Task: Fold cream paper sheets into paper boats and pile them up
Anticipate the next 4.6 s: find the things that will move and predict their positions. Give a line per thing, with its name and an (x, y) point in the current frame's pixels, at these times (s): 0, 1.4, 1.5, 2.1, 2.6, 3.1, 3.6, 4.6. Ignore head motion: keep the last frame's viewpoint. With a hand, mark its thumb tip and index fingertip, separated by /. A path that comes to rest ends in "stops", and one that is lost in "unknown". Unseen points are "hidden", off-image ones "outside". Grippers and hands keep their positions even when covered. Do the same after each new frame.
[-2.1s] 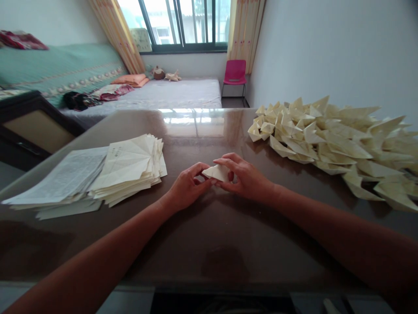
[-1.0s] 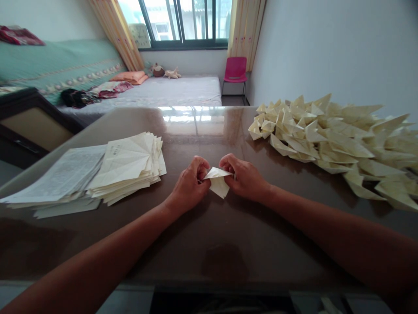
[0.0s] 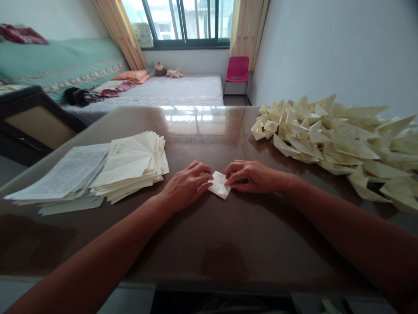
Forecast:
left hand: (211, 185)/(215, 183) (216, 194)/(221, 191) (216, 194)/(220, 191) (215, 194)/(217, 191) (213, 189)/(214, 189) (211, 178)/(213, 172) (212, 181)/(219, 175) (205, 190)/(212, 183)
right hand: (234, 188)/(227, 189) (239, 180)/(228, 182) (240, 180)/(228, 182) (237, 187)/(227, 185) (230, 185)/(225, 185) (225, 175)/(224, 172) (227, 176)/(219, 174) (237, 189)/(235, 190)

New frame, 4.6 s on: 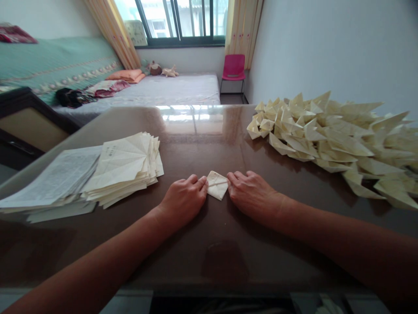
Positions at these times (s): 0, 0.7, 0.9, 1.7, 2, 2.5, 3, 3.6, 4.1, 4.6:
cream folded paper boat: (217, 185) (215, 188) (211, 189) (211, 175) (213, 177) (211, 186) (211, 181) stops
left hand: (201, 192)/(208, 185) (206, 184)/(202, 185) (206, 181)/(206, 172) (205, 179)/(203, 178) (205, 180)/(204, 176) (205, 190)/(206, 193) (205, 181)/(204, 183) (205, 186)/(211, 182) (201, 188)/(205, 188) (199, 186)/(200, 187)
right hand: (233, 189)/(231, 191) (221, 182)/(221, 182) (220, 185)/(218, 186) (215, 187)/(214, 168) (220, 180)/(219, 177) (221, 192)/(219, 192) (217, 179)/(217, 179) (217, 182)/(214, 180) (230, 192)/(226, 190) (233, 196)/(231, 196)

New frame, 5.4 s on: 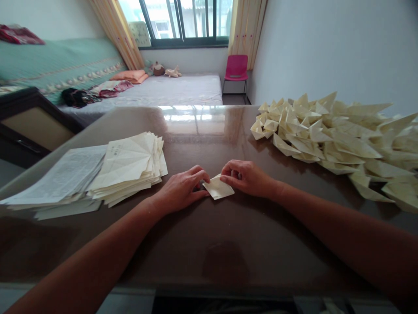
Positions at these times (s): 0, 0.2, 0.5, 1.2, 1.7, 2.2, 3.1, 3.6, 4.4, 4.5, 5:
cream folded paper boat: (219, 188) (220, 187) (219, 182) (213, 182) (215, 186) (216, 185) (219, 184) (219, 189) stops
left hand: (209, 193)/(209, 185) (209, 190)/(210, 185) (212, 183)/(209, 180) (216, 190)/(211, 180) (213, 191)/(216, 181) (214, 192)/(219, 184) (212, 185)/(216, 176) (211, 188)/(215, 187) (213, 195)/(215, 192) (214, 194)/(219, 188) (214, 195)/(220, 188)
right hand: (222, 179)/(224, 178) (223, 180)/(223, 180) (223, 178)/(221, 179) (220, 189)/(213, 180) (217, 193)/(214, 182) (221, 191)/(216, 183) (223, 184)/(219, 176) (226, 185)/(220, 185) (234, 192)/(223, 195) (234, 192)/(223, 196) (232, 198)/(221, 197)

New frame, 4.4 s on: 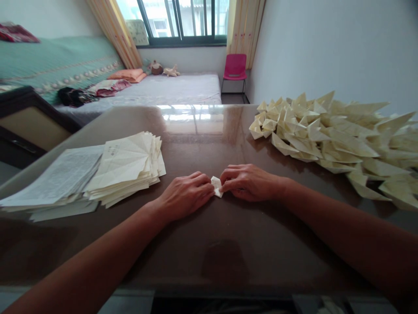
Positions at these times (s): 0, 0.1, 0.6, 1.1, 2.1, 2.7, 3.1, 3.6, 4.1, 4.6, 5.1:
cream folded paper boat: (217, 187) (218, 188) (217, 188) (219, 187) (218, 186) (216, 188) (216, 184) (217, 186) (217, 184) (211, 173) (214, 182)
left hand: (212, 195)/(213, 191) (212, 194)/(218, 188) (212, 195)/(219, 188) (213, 195)/(219, 190) (216, 192)/(218, 188) (215, 188)/(212, 187) (214, 185)/(216, 181) (213, 183)/(215, 183) (210, 179)/(212, 180) (198, 166)/(197, 168) (205, 175)/(205, 176)
right hand: (233, 191)/(222, 195) (233, 192)/(222, 196) (230, 197)/(220, 197) (229, 203)/(224, 201) (219, 193)/(216, 178) (218, 187)/(219, 184) (219, 185)/(221, 183) (222, 182)/(223, 186) (222, 178)/(226, 182) (226, 174)/(228, 172) (222, 182)/(223, 178)

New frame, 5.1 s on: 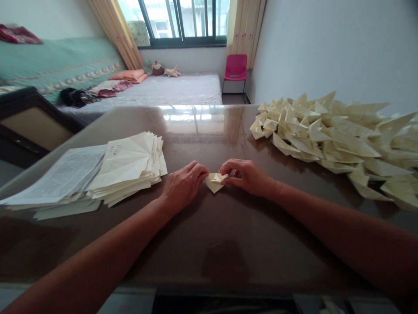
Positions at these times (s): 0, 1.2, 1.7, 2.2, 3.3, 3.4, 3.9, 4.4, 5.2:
cream folded paper boat: (216, 181) (215, 174) (219, 178) (219, 180) (218, 175) (219, 176) (218, 180) (215, 171) (215, 173)
left hand: (206, 174)/(206, 176) (210, 176)/(202, 181) (215, 180)/(205, 183) (215, 184)/(215, 185) (210, 179)/(211, 178) (210, 180)/(211, 179) (215, 183)/(214, 184) (206, 173)/(205, 178) (208, 175)/(210, 176)
right hand: (223, 181)/(224, 177) (227, 170)/(232, 172) (221, 185)/(220, 179) (222, 184)/(222, 184) (223, 178)/(223, 179) (223, 179)/(224, 179) (221, 181)/(222, 182) (223, 171)/(223, 174) (218, 175)/(223, 177)

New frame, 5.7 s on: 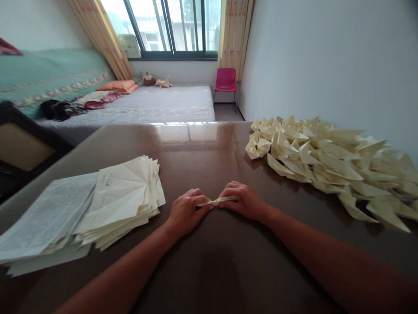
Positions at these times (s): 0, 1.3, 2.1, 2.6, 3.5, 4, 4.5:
cream folded paper boat: (217, 201) (217, 199) (217, 199) (214, 198) (268, 120) hidden hidden
left hand: (212, 205)/(212, 206) (209, 207)/(207, 202) (203, 206)/(209, 201) (200, 204)/(204, 205) (199, 201)/(208, 196) unknown
right hand: (220, 206)/(220, 202) (223, 203)/(222, 200) (225, 192)/(228, 191) (219, 200)/(215, 197) (266, 128)/(265, 127) (215, 179)/(214, 178) (217, 181)/(215, 181)

